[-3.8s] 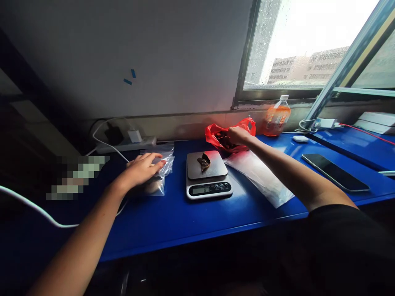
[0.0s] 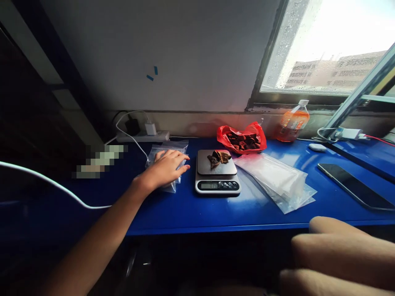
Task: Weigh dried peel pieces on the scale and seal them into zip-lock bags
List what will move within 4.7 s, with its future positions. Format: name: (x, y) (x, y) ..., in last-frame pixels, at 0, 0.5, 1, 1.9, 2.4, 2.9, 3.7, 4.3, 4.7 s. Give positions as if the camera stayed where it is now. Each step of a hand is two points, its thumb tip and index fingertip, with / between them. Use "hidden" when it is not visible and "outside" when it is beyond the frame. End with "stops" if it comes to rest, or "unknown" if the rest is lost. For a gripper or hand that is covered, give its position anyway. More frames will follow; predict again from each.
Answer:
yellow-brown dried peel piece: (223, 157) (223, 157) (223, 157) (226, 140) hidden hidden hidden hidden hidden

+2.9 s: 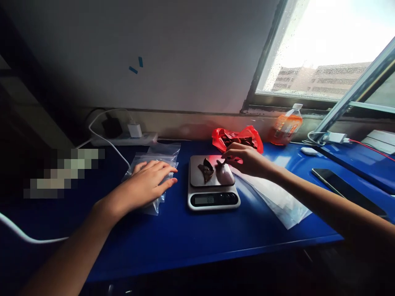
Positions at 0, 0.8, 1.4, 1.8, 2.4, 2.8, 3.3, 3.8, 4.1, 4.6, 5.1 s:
clear zip-lock bag: (276, 193) (276, 193) (276, 193) (276, 193) (270, 182) (189, 234) (180, 213) (195, 193) (191, 188) (188, 184) (180, 174)
left hand: (175, 179)/(177, 174) (179, 177)/(177, 170) (179, 178)/(178, 172) (179, 178)/(178, 171) (180, 171)/(180, 167) (197, 167)/(200, 162) (199, 175)/(196, 182) (182, 176)/(186, 158) (185, 167)/(186, 167) (209, 204)/(219, 164) (195, 189)/(195, 144)
right hand: (229, 157)/(223, 158) (288, 147)/(286, 139) (274, 159)/(269, 155) (246, 164)/(238, 167) (257, 149)/(250, 150) (222, 174)/(220, 156) (215, 186)/(217, 178) (223, 182)/(220, 173) (215, 182)/(212, 170) (209, 226)/(199, 164) (222, 172)/(219, 163)

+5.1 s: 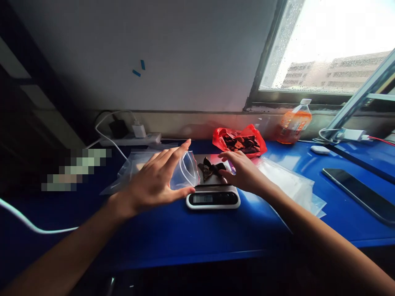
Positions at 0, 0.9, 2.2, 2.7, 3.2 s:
curled dark dried peel piece: (206, 169) (202, 165) (206, 160) (193, 183) (175, 216)
dark dried peel piece: (219, 169) (210, 170) (219, 165) (202, 178) (182, 194)
clear zip-lock bag: (170, 171) (164, 170) (164, 171) (169, 171) (174, 194)
left hand: (192, 187)/(191, 142) (190, 183)/(188, 141) (190, 185)/(190, 143) (195, 181)/(186, 139) (168, 150)/(169, 140)
right hand: (221, 170)/(218, 162) (208, 173)/(206, 167) (216, 171)/(209, 163) (192, 177)/(191, 176) (205, 166)/(207, 160)

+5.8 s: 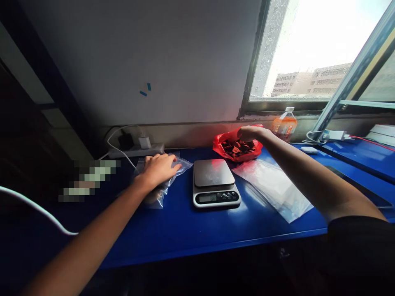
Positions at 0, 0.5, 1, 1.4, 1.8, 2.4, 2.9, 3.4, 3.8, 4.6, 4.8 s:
broad brown dried peel piece: hidden hidden hidden (222, 162) (210, 169) stops
narrow dried peel piece: hidden hidden hidden hidden hidden hidden (233, 138) (216, 161) (216, 165) stops
left hand: (180, 164)/(175, 162) (177, 168)/(174, 167) (179, 170)/(175, 169) (180, 171)/(176, 168) (180, 171)/(177, 169) (180, 172)/(177, 169) (180, 172)/(177, 170) (179, 172)/(177, 168) (177, 172)/(176, 168) (162, 168)/(165, 163) (163, 171)/(165, 167)

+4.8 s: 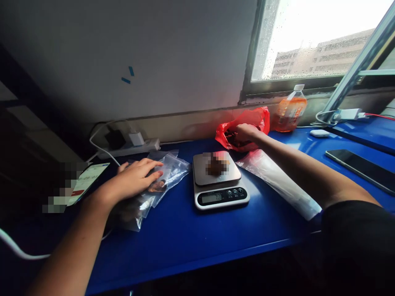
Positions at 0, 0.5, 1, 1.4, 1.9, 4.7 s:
tan and brown dried peel piece: hidden (254, 135) (243, 144) (244, 169) (242, 161) (238, 151)
left hand: (159, 170)/(162, 165) (162, 172)/(162, 166) (177, 186)/(180, 176) (176, 186)/(179, 175) (177, 187)/(179, 175) (211, 183)/(211, 178)
right hand: (236, 140)/(235, 136) (246, 136)/(245, 132) (238, 142)/(238, 145) (244, 153)/(239, 153) (239, 165)/(237, 166) (242, 153)/(237, 155)

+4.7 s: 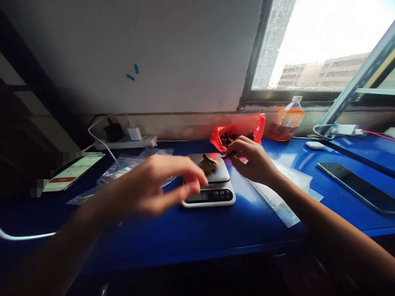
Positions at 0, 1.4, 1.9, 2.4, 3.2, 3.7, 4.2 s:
tan and brown dried peel piece: (228, 155) (216, 171) (216, 171) (215, 171) hidden hidden hidden
left hand: (194, 181)/(196, 177) (187, 175)/(192, 177) (187, 176)/(192, 178) (188, 176)/(192, 178) (187, 177)/(191, 180) (189, 162)/(192, 166) (228, 127)/(224, 126)
right hand: (232, 157)/(227, 159) (252, 152)/(252, 157) (250, 163)/(242, 164) (216, 174)/(221, 170) unknown

